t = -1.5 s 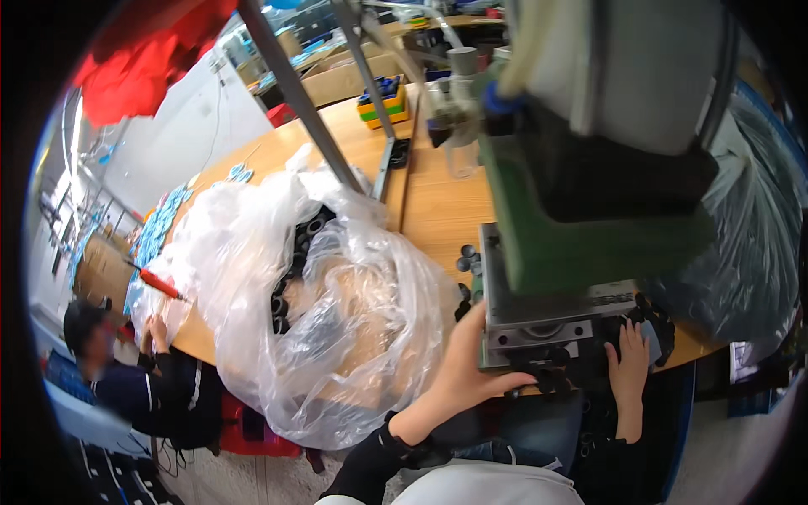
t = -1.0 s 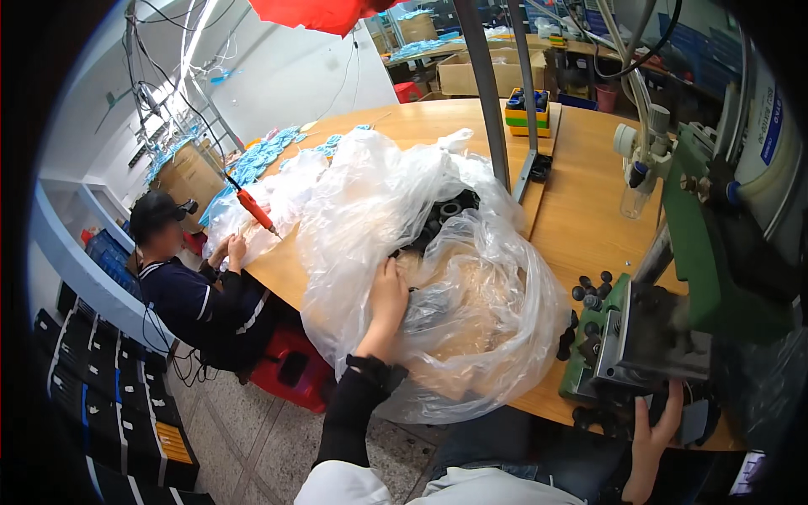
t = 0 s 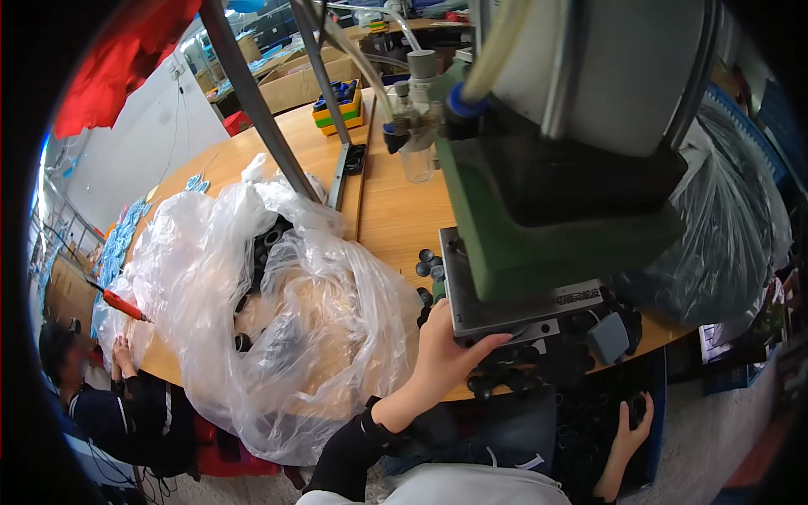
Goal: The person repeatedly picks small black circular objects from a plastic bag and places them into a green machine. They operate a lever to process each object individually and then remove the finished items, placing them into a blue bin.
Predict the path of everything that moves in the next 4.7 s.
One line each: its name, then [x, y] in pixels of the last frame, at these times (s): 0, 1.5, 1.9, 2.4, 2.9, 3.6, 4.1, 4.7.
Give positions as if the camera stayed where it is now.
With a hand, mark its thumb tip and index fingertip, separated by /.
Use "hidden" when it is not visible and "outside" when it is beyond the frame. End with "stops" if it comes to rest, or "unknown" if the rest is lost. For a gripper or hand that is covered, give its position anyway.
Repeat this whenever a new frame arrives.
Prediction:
black rubber wheel: [470, 338] [533, 327] [558, 331] hidden hidden hidden hidden hidden
black rubber wheel: hidden [260, 272] [443, 334] [474, 340] [501, 339] [519, 330] [531, 323] [631, 374]
black rubber wheel: hidden hidden hidden hidden hidden hidden [257, 285] [481, 336]
left hand: [502, 341]/[491, 315] [267, 284]/[255, 278] [442, 355]/[437, 311] [508, 335]/[498, 320] [524, 339]/[510, 314] [266, 286]/[264, 274] [269, 286]/[259, 274] [507, 339]/[497, 310]
right hand: [624, 406]/[645, 393] [502, 327]/[511, 307] [539, 332]/[566, 303] [614, 398]/[641, 385] [576, 344]/[599, 320] [573, 354]/[581, 326] [505, 323]/[517, 308] [616, 375]/[642, 355]

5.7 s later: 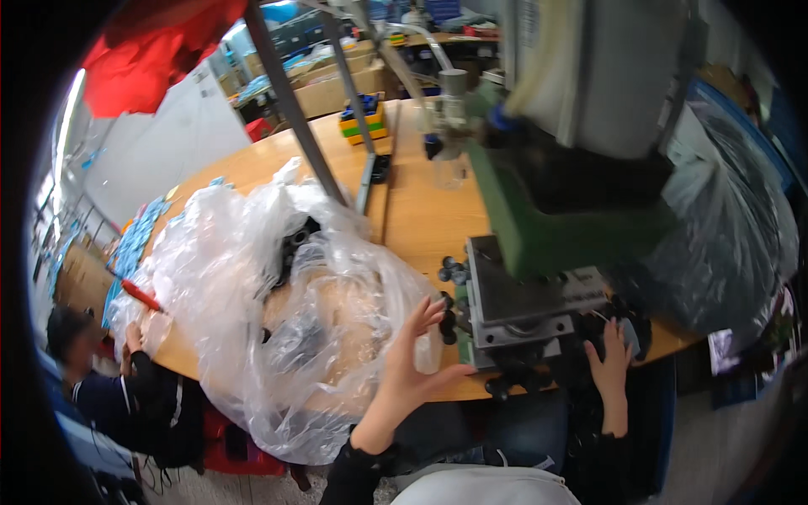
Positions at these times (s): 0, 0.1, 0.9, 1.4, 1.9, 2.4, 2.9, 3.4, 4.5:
black rubber wheel: [524, 324] [526, 325] [545, 333] [645, 373] hidden hidden hidden hidden hidden
black rubber wheel: hidden hidden [285, 267] [448, 325] [497, 334] [510, 336] [533, 329] [555, 323] [642, 425]
black rubber wheel: hidden hidden hidden hidden hidden hidden hidden [291, 265] [320, 289]
left hand: [469, 358]/[440, 304] [396, 344]/[376, 312] [293, 275]/[278, 261] [444, 355]/[437, 287] [528, 333]/[517, 313] [541, 332]/[525, 313] [360, 294]/[356, 278] [304, 269]/[291, 261] [330, 307]/[317, 290]
right hand: [589, 346]/[612, 322] [586, 350]/[608, 319] [529, 327]/[548, 306] [633, 382]/[653, 364] [627, 424]/[647, 419] [618, 356]/[634, 337] [612, 349]/[624, 329] [532, 328]/[549, 298] [636, 416]/[650, 413]

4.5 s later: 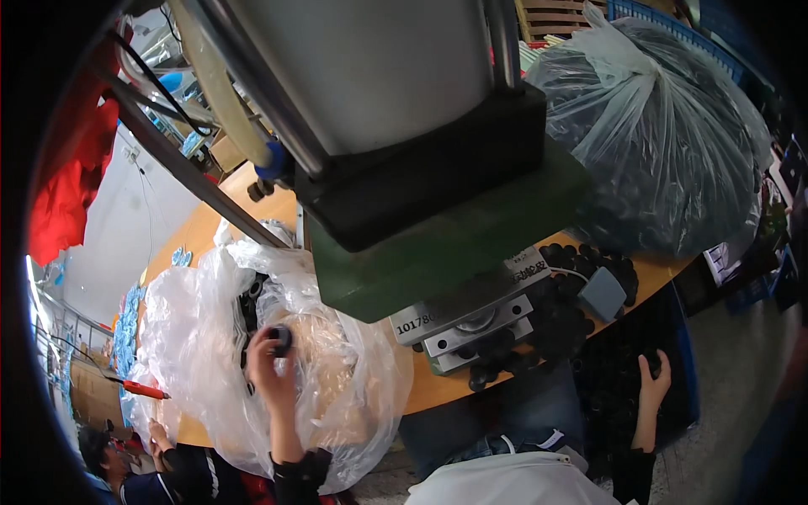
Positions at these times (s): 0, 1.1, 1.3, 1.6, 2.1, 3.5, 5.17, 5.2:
black rubber wheel: [278, 340] [466, 330] [475, 316] hidden hidden [628, 351] hidden hidden
black rubber wheel: hidden hidden hidden hidden [258, 280] [458, 336] hidden hidden
left hand: [294, 352]/[275, 341] [494, 331]/[461, 294] [428, 359]/[389, 320] [266, 300]/[257, 296] [270, 284]/[251, 278] [487, 324]/[468, 308] [260, 285]/[253, 269] [261, 287]/[254, 270]
right hand: [643, 358]/[658, 349] [593, 297]/[604, 271] [589, 292]/[601, 270] [584, 309]/[589, 285] [471, 314]/[479, 286] [617, 359]/[634, 339] [437, 324]/[460, 267] [436, 322]/[459, 265]

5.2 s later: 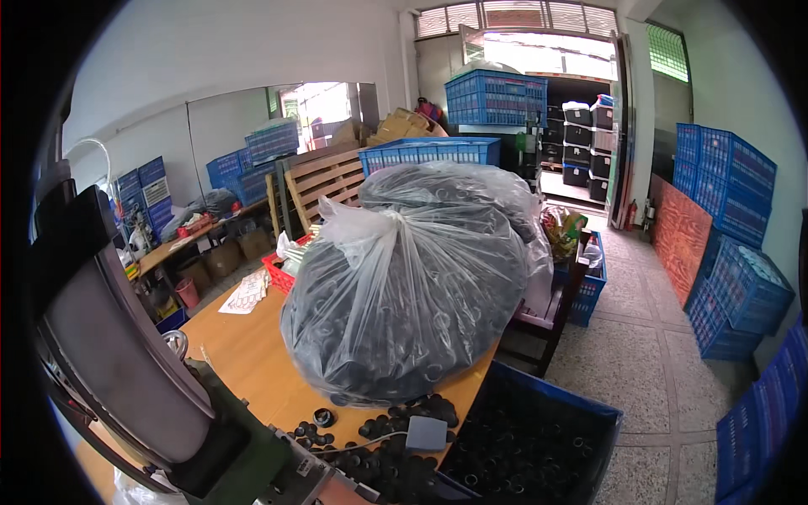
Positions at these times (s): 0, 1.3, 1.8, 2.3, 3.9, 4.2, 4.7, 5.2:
black rubber wheel: hidden outside [353, 496] [377, 483] [536, 459] [477, 442] hidden hidden
black rubber wheel: hidden hidden hidden hidden outside outside [342, 502] [355, 485]
left hand: outside [339, 494]/[313, 491] outside outside outside/[319, 499] [340, 502]/[322, 496] outside outside
right hand: outside/[291, 475] [495, 444]/[502, 419] [430, 437]/[430, 413] [367, 495]/[355, 466] [526, 466]/[535, 447] [475, 449]/[475, 431] [419, 440]/[420, 419] [346, 498]/[336, 471]

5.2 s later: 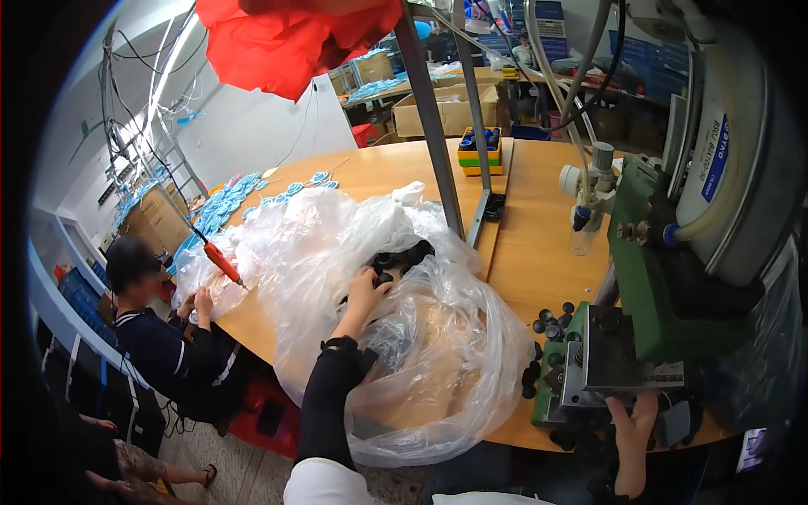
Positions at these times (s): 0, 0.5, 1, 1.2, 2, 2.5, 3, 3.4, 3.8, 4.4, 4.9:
black rubber wheel: [627, 401] [624, 404] [673, 451] [684, 464] hidden hidden hidden hidden hidden hidden hidden
black rubber wheel: [381, 278] [476, 330] [566, 398] [586, 407] [605, 399] [612, 400] [619, 400] [625, 400] [610, 390] [675, 484] [649, 502]
black rubber wheel: hidden hidden hidden hidden hidden hidden [397, 259] [404, 282] [525, 375] [590, 395] [587, 396]
left hand: [385, 285]/[376, 277] [479, 354]/[482, 317] [589, 408]/[597, 376] [607, 409]/[610, 381] [616, 409]/[623, 366] [407, 291]/[410, 278] [392, 262]/[378, 248] [409, 287]/[404, 274] [519, 395]/[527, 353] [606, 406]/[611, 380] [613, 400]/[607, 377]
right hand: [611, 401]/[632, 376] [606, 398]/[624, 381] [663, 455]/[681, 444] [678, 458]/[688, 455] [665, 426]/[684, 408] [661, 419]/[679, 404] [581, 405]/[615, 372] [600, 396]/[618, 372] [595, 394]/[623, 371] [672, 483]/[684, 477] [644, 500]/[660, 497]

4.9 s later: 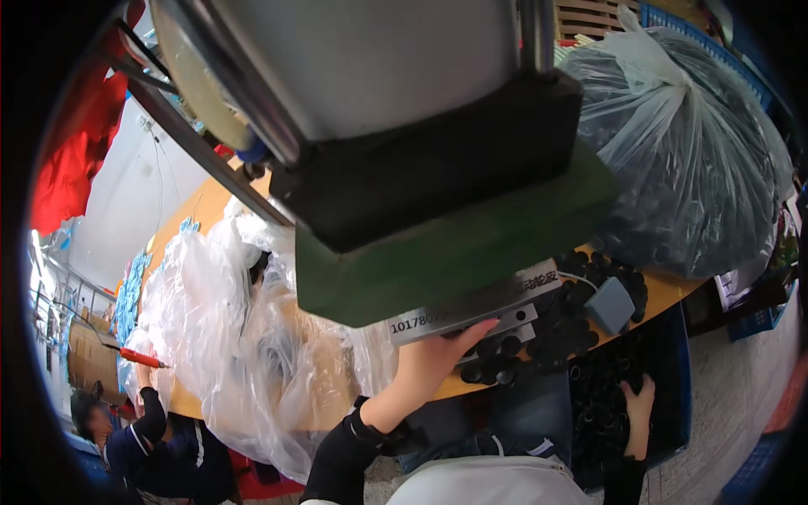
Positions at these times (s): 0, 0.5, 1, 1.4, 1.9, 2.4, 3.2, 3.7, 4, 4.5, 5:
black rubber wheel: [454, 333] [472, 323] [494, 324] [513, 324] [535, 324] [647, 369] hidden hidden hidden hidden hidden
black rubber wheel: hidden hidden hidden [265, 262] [377, 332] [450, 335] [459, 328] [505, 328] [528, 328] [505, 324] [638, 355]
black rubber wheel: hidden hidden hidden hidden hidden hidden hidden hidden [266, 272] [327, 318] [445, 333]
left hand: [490, 324]/[470, 302] [478, 354]/[450, 304] [264, 281]/[262, 273] [274, 262]/[263, 266] [388, 354]/[364, 307] [485, 332]/[474, 309] [479, 338]/[454, 295] [258, 297]/[254, 288] [278, 278]/[270, 280] [341, 340]/[314, 300] [480, 328]/[465, 310]
right hand: [627, 381]/[644, 371] [588, 315]/[599, 285] [548, 328]/[558, 296] [476, 312]/[488, 280] [521, 331]/[542, 294] [638, 364]/[654, 352] [581, 308]/[592, 282] [578, 317]/[594, 285] [510, 333]/[525, 294] [485, 328]/[502, 290] [624, 357]/[648, 338]

